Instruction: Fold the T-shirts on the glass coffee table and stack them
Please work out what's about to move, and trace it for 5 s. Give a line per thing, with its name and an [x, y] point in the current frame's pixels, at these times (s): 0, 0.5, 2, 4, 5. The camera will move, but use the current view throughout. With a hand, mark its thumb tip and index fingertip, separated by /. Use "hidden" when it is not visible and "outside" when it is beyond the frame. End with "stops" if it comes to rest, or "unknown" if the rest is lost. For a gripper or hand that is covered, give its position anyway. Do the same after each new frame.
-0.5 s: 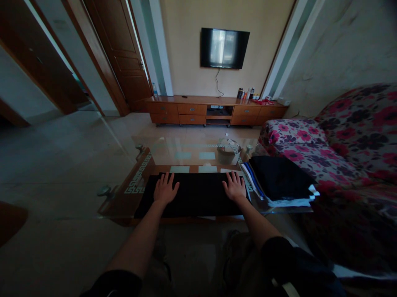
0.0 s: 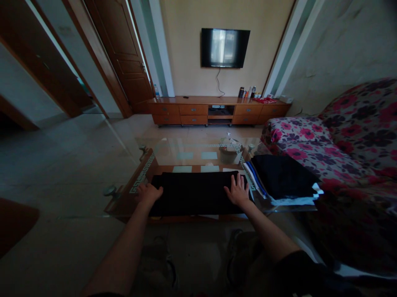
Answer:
black T-shirt: [196, 194] [195, 193] [208, 188] stops
left hand: [161, 186]/[149, 185] [160, 187]/[158, 189] [210, 199]/[206, 187] [213, 208]/[208, 206] [205, 186]/[199, 176]
right hand: [226, 186]/[233, 176] [219, 187]/[222, 178] [222, 177]/[221, 173] [233, 187]/[233, 183] [213, 179]/[216, 170]

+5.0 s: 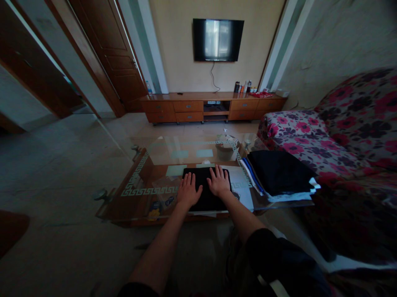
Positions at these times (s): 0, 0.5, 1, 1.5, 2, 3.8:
black T-shirt: [205, 188] [199, 193] [199, 203] [201, 197] [205, 184] [278, 169]
left hand: [201, 186]/[194, 175] [185, 183]/[181, 179] [180, 193]/[174, 190] [180, 178]/[176, 170] [181, 178]/[191, 173] [185, 180]/[195, 177]
right hand: [209, 179]/[212, 169] [206, 184]/[214, 175] [213, 191]/[219, 182] [217, 189]/[213, 181] [236, 162]/[222, 166] unknown

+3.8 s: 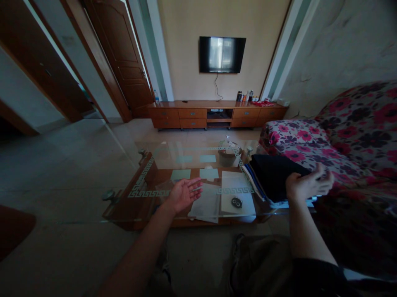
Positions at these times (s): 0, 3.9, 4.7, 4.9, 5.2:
black T-shirt: [278, 173] [115, 178] [150, 169] stops
black T-shirt with white trim: [280, 177] [280, 177] [259, 175] [225, 219] [226, 219]
left hand: [191, 183]/[200, 180] [135, 195]/[133, 182] [184, 182]/[184, 171] [198, 191]/[192, 169] [201, 200]/[203, 198]

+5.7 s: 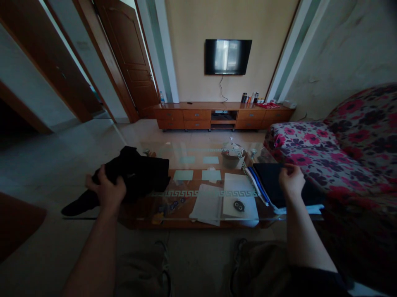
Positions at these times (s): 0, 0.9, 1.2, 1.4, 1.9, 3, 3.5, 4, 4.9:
black T-shirt with white trim: [127, 172] [106, 179] [106, 179] [106, 179] [106, 179] [106, 179] hidden hidden hidden
dark navy T-shirt: [279, 185] [279, 185] [279, 185] [279, 185] [280, 181] [163, 175] [124, 173] [119, 173] [119, 173]
light gray T-shirt: [312, 209] [312, 209] [312, 209] [312, 209] [312, 209] [312, 209] [286, 184] [284, 185] [184, 202]
left hand: [129, 181]/[107, 176] [150, 178]/[142, 172] [153, 178]/[147, 172] [154, 179]/[149, 173] [159, 179]/[156, 173] [147, 167]/[147, 162] [141, 181]/[133, 179] [154, 175]/[151, 171] [148, 170]/[159, 168]
right hand: [283, 170]/[285, 167] [287, 183]/[287, 183] [285, 181]/[290, 180] [283, 185]/[284, 185] [281, 177]/[284, 178] [250, 167]/[249, 166] [278, 186]/[281, 186] [281, 171]/[280, 172] [240, 169]/[236, 169]

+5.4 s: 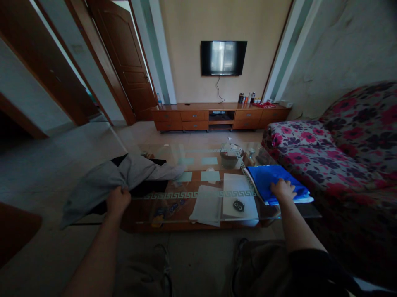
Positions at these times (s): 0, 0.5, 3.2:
blue T-shirt: [276, 182] [276, 183] [125, 179]
white T-shirt: [302, 200] [302, 200] [208, 230]
left hand: [131, 188]/[128, 191] [155, 180]/[149, 175] [212, 223]/[218, 220]
right hand: [274, 183]/[278, 182] [269, 176]/[272, 178] [242, 172]/[236, 171]

